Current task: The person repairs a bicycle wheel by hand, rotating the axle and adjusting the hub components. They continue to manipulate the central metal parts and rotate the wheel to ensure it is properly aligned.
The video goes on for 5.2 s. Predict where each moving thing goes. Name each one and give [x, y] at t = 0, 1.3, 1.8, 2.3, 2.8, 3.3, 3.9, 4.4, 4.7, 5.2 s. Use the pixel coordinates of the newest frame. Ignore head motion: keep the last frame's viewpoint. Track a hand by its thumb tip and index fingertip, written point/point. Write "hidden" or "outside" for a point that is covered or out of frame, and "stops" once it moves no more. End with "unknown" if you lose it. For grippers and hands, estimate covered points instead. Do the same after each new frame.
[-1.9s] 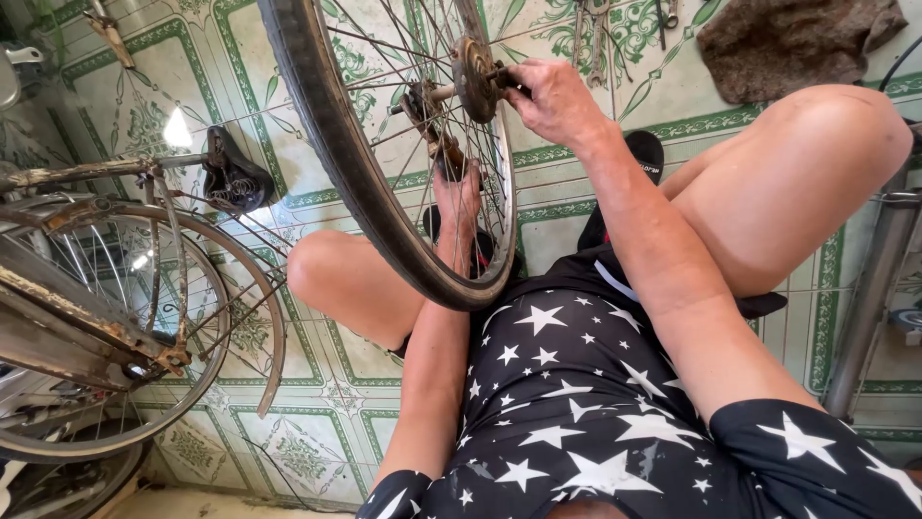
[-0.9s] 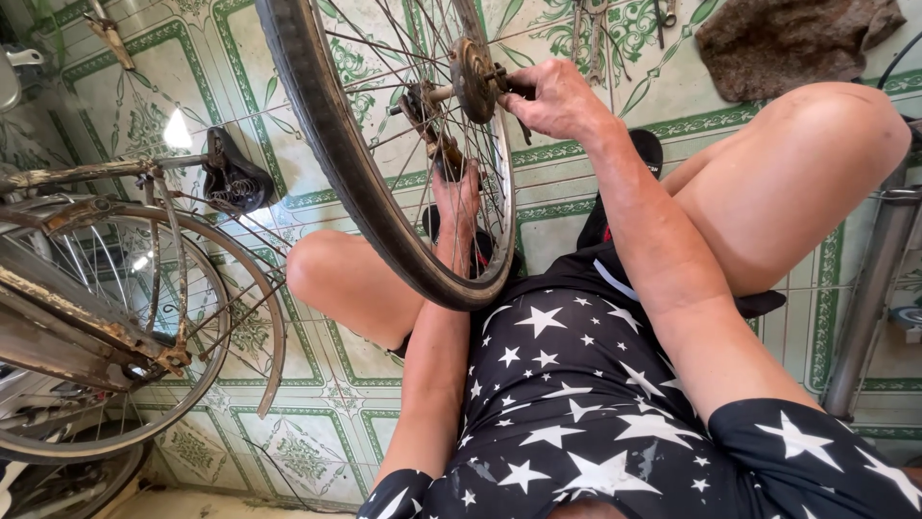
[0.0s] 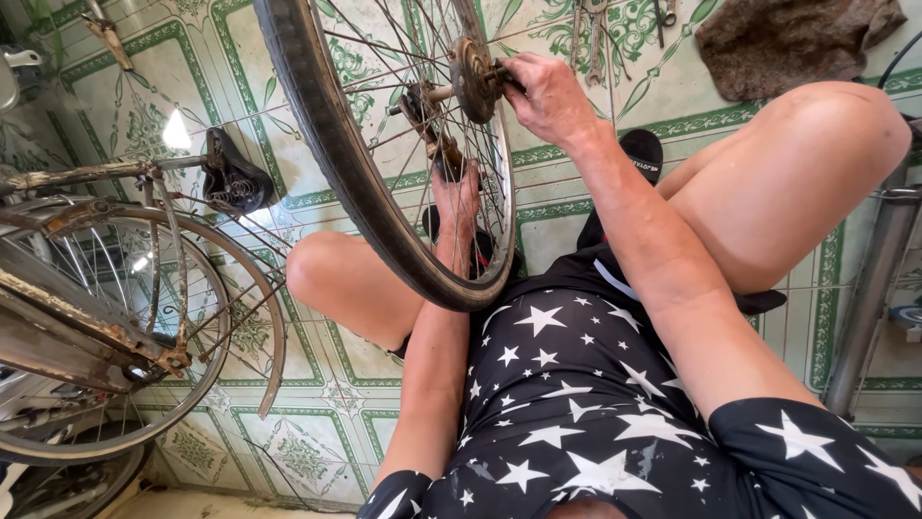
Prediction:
small dark wrench: [511, 81] [513, 85] [511, 83] [516, 103] [514, 103] [513, 86] [520, 91] [516, 104] [517, 105] [511, 84]
left hand: [475, 162]/[458, 147] [462, 163]/[456, 148] [475, 164]/[457, 144] [473, 164]/[458, 148] [474, 164]/[458, 148] [474, 164]/[459, 149] [473, 163]/[461, 153] [475, 163]/[460, 151] [478, 160]/[462, 144] [450, 161]/[458, 151]
right hand: [504, 82]/[498, 66] [504, 88]/[502, 81] [505, 84]/[497, 67] [509, 104]/[506, 88] [506, 99]/[499, 83] [506, 87]/[499, 79] [517, 101]/[513, 89] [508, 100]/[506, 87] [508, 99]/[504, 83] [503, 84]/[496, 71]

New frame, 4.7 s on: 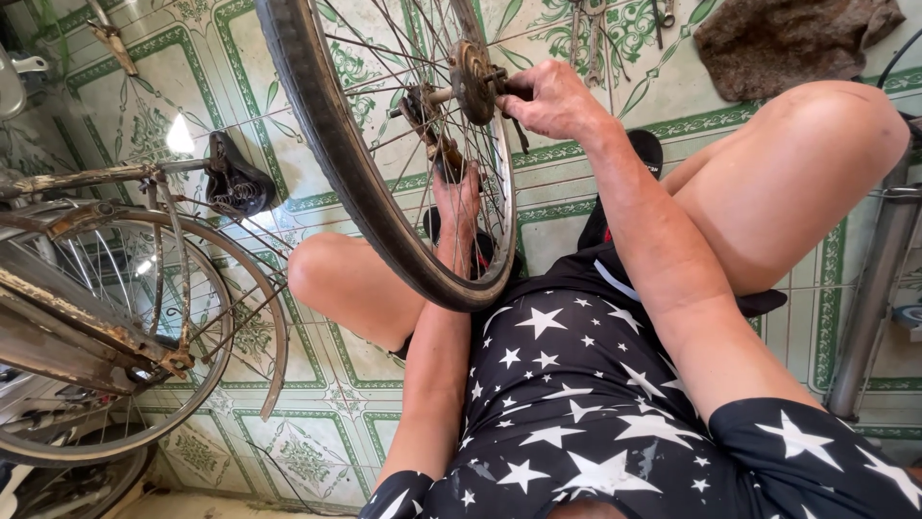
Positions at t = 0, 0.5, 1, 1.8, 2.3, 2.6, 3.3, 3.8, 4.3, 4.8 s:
small dark wrench: [513, 107] [506, 86] [514, 105] [511, 107] [508, 88] [506, 87] [514, 107] [510, 87] [508, 83] [514, 106]
left hand: [475, 162]/[460, 145] [447, 163]/[456, 153] [472, 165]/[460, 156] stops
right hand: [504, 101]/[499, 85] [499, 86]/[492, 73] [508, 104]/[510, 86] [501, 103]/[496, 86] [501, 90]/[493, 76] [502, 89]/[498, 75] [503, 104]/[500, 86] [506, 90]/[502, 82] [505, 85]/[496, 67] [502, 104]/[503, 85]

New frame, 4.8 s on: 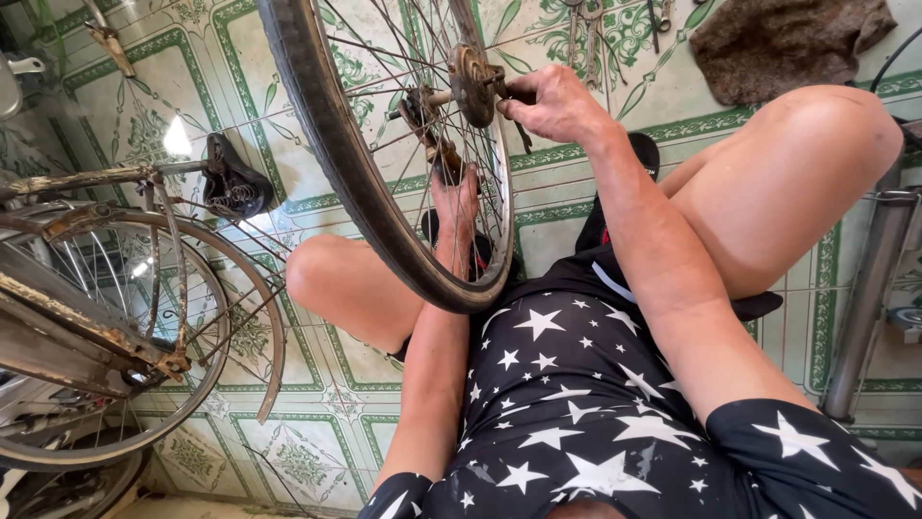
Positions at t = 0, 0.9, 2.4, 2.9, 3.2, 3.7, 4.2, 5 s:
small dark wrench: [514, 108] [505, 81] [509, 90] [514, 83] [513, 104] [513, 107] [509, 88] [516, 105]
right hand: [502, 105]/[503, 87] [499, 82]/[494, 61] [503, 92]/[498, 85] [508, 86]/[504, 69] [510, 103]/[505, 87] [502, 104]/[500, 86] [503, 91]/[498, 82] [511, 102]/[509, 84]

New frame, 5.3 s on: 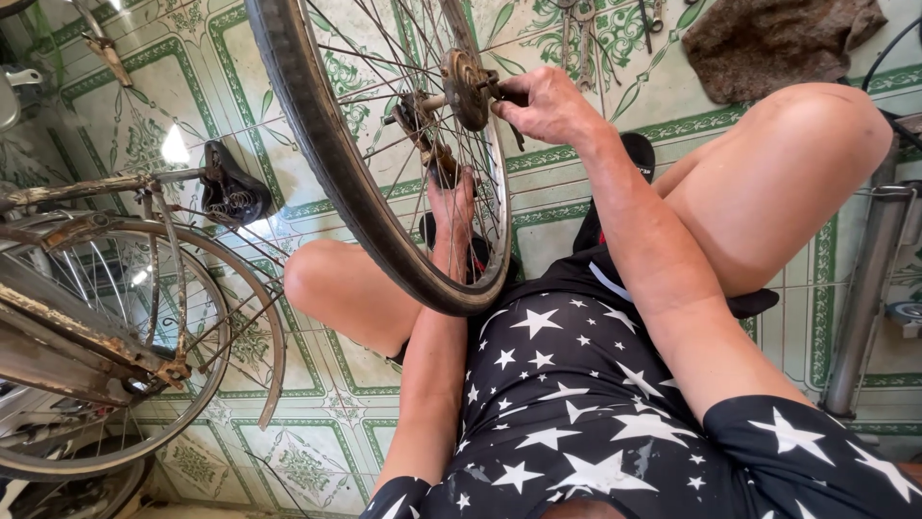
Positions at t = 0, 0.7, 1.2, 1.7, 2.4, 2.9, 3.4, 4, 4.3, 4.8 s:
small dark wrench: [509, 107] [503, 91] [506, 86] [509, 107] [503, 90] [505, 85] [511, 110] [505, 91] [503, 81] [511, 108]
left hand: [469, 170]/[451, 151] [471, 169]/[457, 154] [470, 170]/[454, 151] [470, 169]/[453, 149] [470, 169]/[453, 151] [464, 166]/[452, 149] [470, 168]/[453, 150] [472, 169]/[454, 150] [470, 168]/[454, 151] [446, 167]/[452, 157]
right hand: [499, 107]/[497, 89] [499, 94]/[494, 83] [503, 90]/[500, 72] [499, 106]/[497, 86] [496, 92]/[491, 81] [499, 88]/[497, 75] [500, 108]/[500, 87] [500, 93]/[495, 86] [493, 77]/[490, 60] [508, 107]/[504, 92]

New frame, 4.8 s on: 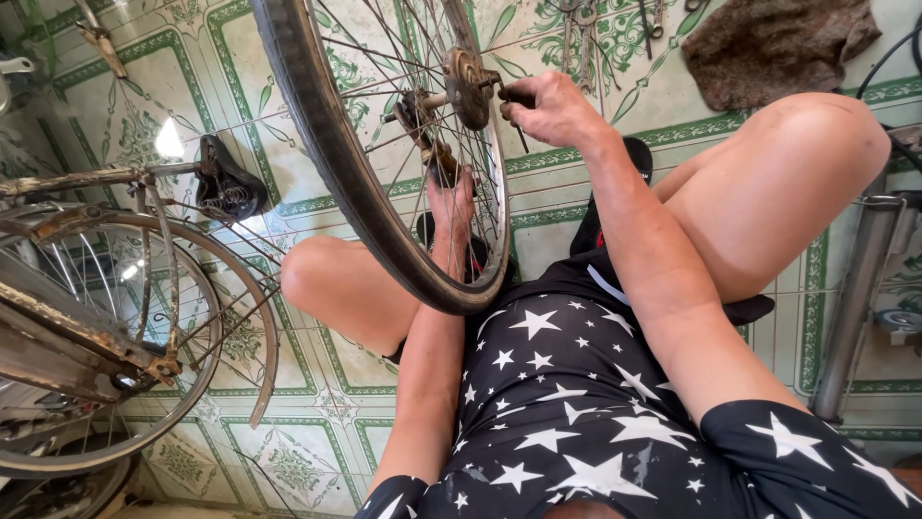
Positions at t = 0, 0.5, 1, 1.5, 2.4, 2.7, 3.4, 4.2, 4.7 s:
small dark wrench: [513, 110] [507, 107] [505, 91] [515, 87] [502, 95] [505, 89] [508, 106] stops
left hand: [446, 168]/[453, 158] [435, 168]/[463, 163] [451, 166]/[451, 154] [469, 171]/[453, 152] [450, 169]/[448, 156] [458, 171]/[456, 160] [468, 170]/[452, 153] [457, 167]/[449, 150] [471, 170]/[453, 151]
right hand: [510, 109]/[506, 94] [501, 107]/[494, 93] [499, 95]/[493, 86] [509, 98]/[507, 84] [499, 101]/[493, 88] [501, 91]/[493, 73] [506, 105]/[500, 86] [501, 109]/[499, 91] [500, 108]/[495, 93]

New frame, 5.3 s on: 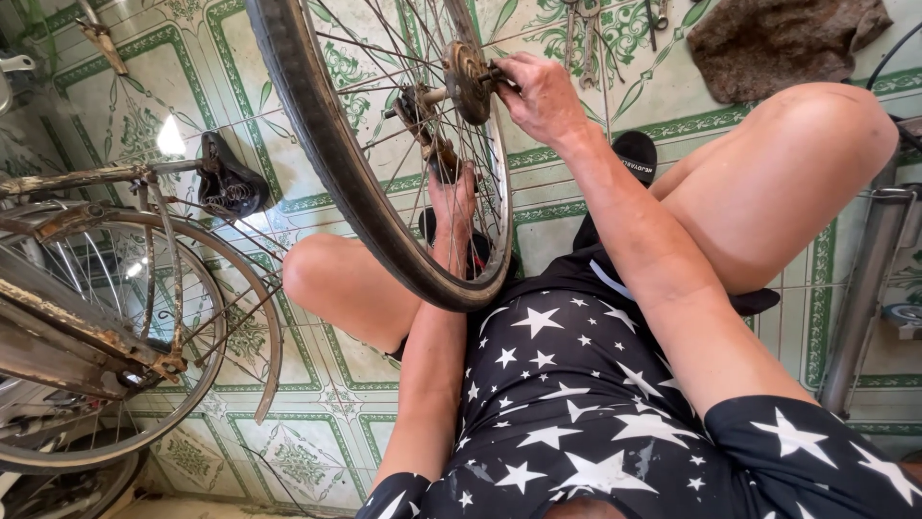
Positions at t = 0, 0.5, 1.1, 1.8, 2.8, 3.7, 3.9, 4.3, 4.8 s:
small dark wrench: [504, 81] [510, 103] [511, 103] [503, 80] [509, 102] [502, 75] [509, 85] [513, 109] [509, 93]
left hand: [471, 165]/[452, 143] [452, 159]/[449, 143] [468, 162]/[453, 145] stops
right hand: [498, 81]/[489, 60] [503, 104]/[499, 84] [501, 101]/[498, 84] [498, 85]/[491, 61] [499, 103]/[497, 84] [496, 80]/[488, 58] [505, 93]/[499, 72] [504, 106]/[501, 89] [500, 98]/[498, 85]

